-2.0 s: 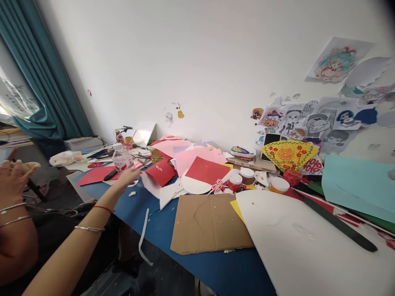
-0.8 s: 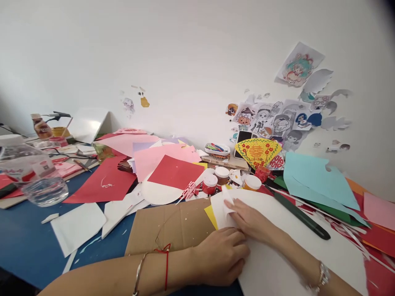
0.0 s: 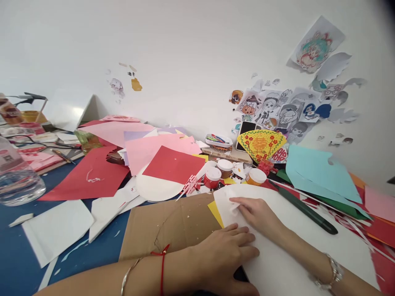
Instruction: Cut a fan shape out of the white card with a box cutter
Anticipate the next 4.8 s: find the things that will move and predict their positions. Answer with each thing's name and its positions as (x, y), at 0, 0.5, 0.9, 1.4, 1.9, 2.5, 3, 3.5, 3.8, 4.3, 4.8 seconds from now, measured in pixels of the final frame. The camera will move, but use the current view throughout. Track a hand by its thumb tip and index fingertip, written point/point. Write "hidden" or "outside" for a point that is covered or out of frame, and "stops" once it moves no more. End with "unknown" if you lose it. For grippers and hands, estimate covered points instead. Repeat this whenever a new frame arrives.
white fan-shaped card: (293, 243) (287, 246) (291, 256) (292, 253) (291, 254) (300, 256) (300, 261) (320, 280) outside (319, 293) (319, 277)
white tissue: (233, 206) (237, 190) (233, 215) (253, 177) (246, 185) (302, 224) (317, 234) (352, 261) outside outside outside
left hand: outside/(264, 260) outside/(263, 258) outside/(261, 262) outside/(263, 263) outside/(262, 262) (248, 243)/(250, 236) (259, 219)/(261, 223) (308, 240)/(302, 241) (378, 283)/(365, 279) (284, 241)/(276, 241) outside
right hand: (243, 204)/(230, 199) (249, 212)/(231, 204) (249, 212)/(229, 206) (264, 185)/(247, 181) (255, 207)/(237, 201) (309, 213)/(292, 208) (302, 224)/(298, 227) (330, 246)/(324, 249) outside unknown

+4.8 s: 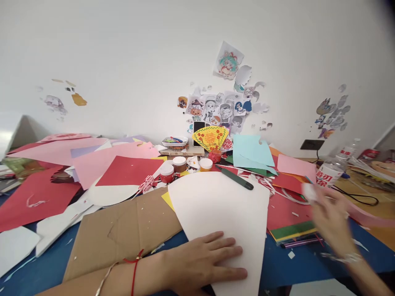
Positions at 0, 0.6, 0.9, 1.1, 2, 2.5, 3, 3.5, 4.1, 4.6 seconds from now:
white tissue: (309, 192) (198, 211) (207, 178) (187, 193) (206, 203) (183, 190) (193, 228) (218, 223) (207, 218) (221, 189)
left hand: outside/(254, 279) (223, 275)/(243, 278) (225, 275)/(244, 262) (224, 275)/(242, 262) (227, 287)/(240, 278) (224, 285)/(241, 278) (225, 281)/(240, 277) (226, 288)/(238, 280) (207, 208)/(203, 212) (211, 250)/(225, 239)
right hand: (309, 197)/(299, 186) (216, 207)/(196, 202) (211, 187)/(197, 177) (198, 202)/(179, 195) (217, 214)/(196, 208) (199, 198)/(182, 191) (201, 241)/(180, 241) (236, 227)/(210, 221) (213, 224)/(198, 214) (229, 192)/(219, 184)

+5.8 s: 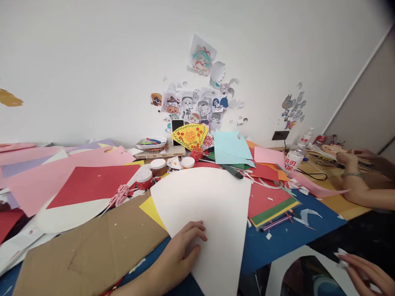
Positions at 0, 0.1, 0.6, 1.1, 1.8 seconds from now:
white fan-shaped card: (204, 214) (207, 216) (214, 214) (210, 216) (209, 205)
left hand: (195, 250)/(206, 245) (197, 248)/(207, 248) (214, 261)/(235, 246) (253, 282)/(277, 273) (207, 245)/(225, 220)

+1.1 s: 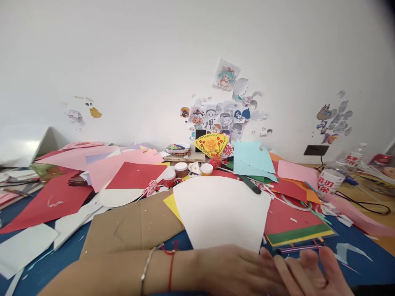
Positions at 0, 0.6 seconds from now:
white fan-shaped card: (222, 218) (222, 208)
left hand: (258, 292)/(287, 291) (217, 244)/(236, 225)

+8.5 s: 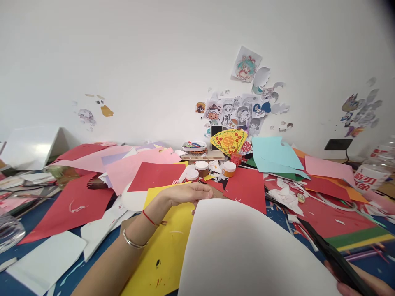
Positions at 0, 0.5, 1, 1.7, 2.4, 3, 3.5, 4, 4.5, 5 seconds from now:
white fan-shaped card: (250, 255) (257, 236) (263, 220) (307, 213) (276, 186) (273, 189) (271, 186) (275, 189) (280, 193) (281, 195)
dark green box cutter: hidden hidden (363, 214) outside outside (383, 294) outside outside outside outside
left hand: (217, 194)/(209, 203) (210, 178)/(205, 177) (229, 151)/(225, 143) (296, 265)/(355, 247) (297, 266)/(321, 277) (285, 271)/(316, 285) (281, 265)/(315, 279) (278, 268)/(318, 288) (287, 268)/(307, 285) (292, 269)/(306, 280)

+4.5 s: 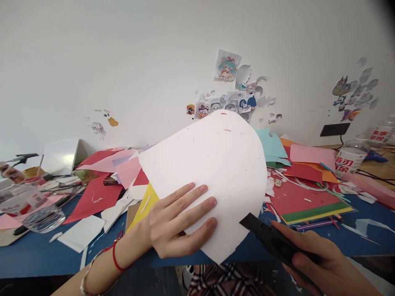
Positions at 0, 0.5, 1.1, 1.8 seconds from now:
white fan-shaped card: (211, 174) (210, 176) (199, 171) (184, 165)
dark green box cutter: (281, 245) (278, 246) (306, 207) (315, 220)
left hand: (205, 216)/(210, 222) (207, 216)/(210, 220) (215, 220)/(226, 211) (210, 215)/(221, 208)
right hand: (287, 251)/(260, 228) (285, 249)/(261, 229) (262, 214)/(267, 206) (271, 213)/(286, 206)

